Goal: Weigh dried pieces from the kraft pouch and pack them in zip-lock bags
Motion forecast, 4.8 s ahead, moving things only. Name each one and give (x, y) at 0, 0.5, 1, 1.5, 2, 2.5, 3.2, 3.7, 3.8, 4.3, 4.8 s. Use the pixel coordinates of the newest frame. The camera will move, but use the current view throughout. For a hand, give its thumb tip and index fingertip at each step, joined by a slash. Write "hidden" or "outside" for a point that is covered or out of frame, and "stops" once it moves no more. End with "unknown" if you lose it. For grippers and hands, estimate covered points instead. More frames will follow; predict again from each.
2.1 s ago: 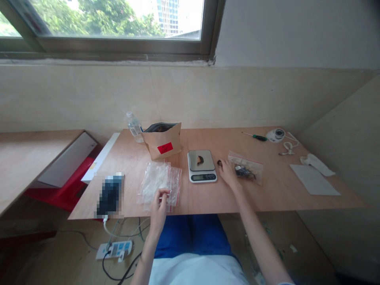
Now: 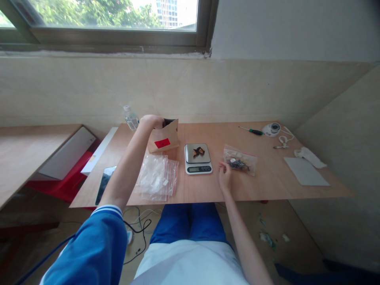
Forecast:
bunch of dried brown pieces: hidden (170, 120) (200, 155) (199, 158) (198, 155) stops
right hand: (222, 167)/(219, 163) (222, 166)/(219, 164) (202, 155)/(201, 150) (206, 155)/(207, 153) (216, 158)/(216, 156) (223, 168)/(222, 163) (205, 162)/(212, 158) (196, 157)/(199, 151) (198, 157)/(202, 149) (219, 172)/(216, 169) (218, 173)/(216, 168)

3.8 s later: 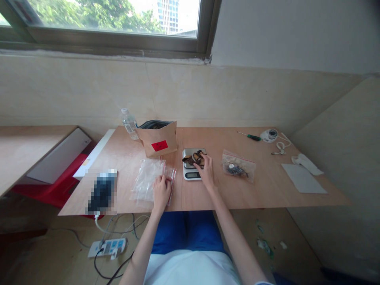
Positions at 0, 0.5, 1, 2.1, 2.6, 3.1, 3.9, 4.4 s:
clear zip-lock bag: hidden hidden hidden (176, 182) (173, 168) (179, 169) stops
left hand: (168, 181)/(171, 181) (168, 181)/(171, 181) (168, 185)/(168, 181) (172, 187)/(173, 186) (168, 172)/(167, 175) (175, 169)/(175, 171) stops
right hand: (197, 162)/(201, 155) (218, 178)/(215, 175) (217, 179)/(215, 174) (186, 178)/(183, 180) (206, 166)/(204, 156) (205, 157)/(205, 152) (192, 164)/(193, 155) (195, 159)/(194, 157)

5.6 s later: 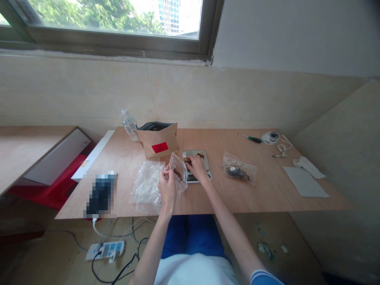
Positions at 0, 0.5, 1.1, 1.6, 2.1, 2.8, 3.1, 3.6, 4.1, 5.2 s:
clear zip-lock bag: (179, 173) (179, 174) (181, 174) (182, 172) (191, 181) (193, 182) stops
bunch of dried brown pieces: (178, 173) (179, 172) (181, 173) (182, 174) (191, 183) (194, 184) stops
left hand: (171, 170)/(172, 176) (170, 170)/(171, 175) (173, 169)/(174, 175) (172, 172)/(173, 178) (177, 174)/(179, 172) (178, 175)/(179, 175) (178, 175)/(179, 176) (182, 176)/(183, 175) stops
right hand: (187, 162)/(186, 158) (190, 153)/(187, 148) (187, 161)/(186, 152) (183, 186)/(192, 165) (205, 174)/(199, 173) (212, 175)/(208, 174) (211, 175)/(208, 175) (210, 175)/(208, 175) (209, 175)/(207, 175) (207, 178)/(206, 177)

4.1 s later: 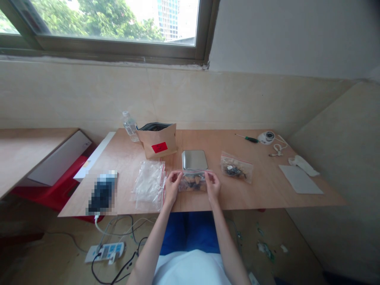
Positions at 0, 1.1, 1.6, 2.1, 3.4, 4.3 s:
left hand: (182, 174)/(182, 174) (181, 175)/(182, 175) (184, 177)/(185, 176) (184, 178)/(186, 177) (188, 180)/(190, 179) (190, 179)/(192, 178)
right hand: (207, 174)/(205, 174) (205, 176)/(204, 175) (205, 176)/(204, 176) (205, 178)/(204, 176) (200, 179)/(199, 179) (196, 179)/(195, 179)

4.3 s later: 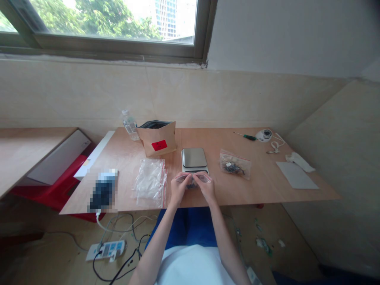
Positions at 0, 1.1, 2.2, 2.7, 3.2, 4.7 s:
kraft paper pouch with red label: (158, 139) (158, 139) (165, 151) stops
clear zip-lock bag: (192, 181) (233, 166) (229, 159) stops
bunch of dried brown pieces: (192, 184) (233, 168) (229, 161) stops
left hand: (190, 176)/(191, 175) (143, 115)/(134, 106) (164, 158)/(164, 157) (161, 155)/(161, 153) (164, 157)/(164, 155) (155, 153)/(154, 151)
right hand: (195, 175)/(195, 176) (230, 167)/(240, 163) unknown

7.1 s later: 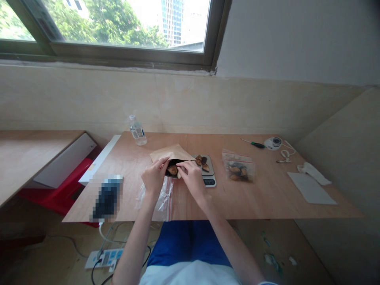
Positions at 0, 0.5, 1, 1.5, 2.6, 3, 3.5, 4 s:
round dried brown piece: (173, 169) (196, 164) (204, 159) (210, 163) (208, 162) stops
right hand: (179, 168)/(174, 166) (203, 163)/(201, 162) (211, 159)/(209, 157) (216, 162)/(215, 162) (167, 166)/(165, 161) (168, 164)/(164, 160) (172, 163)/(165, 159) (187, 167)/(183, 167)

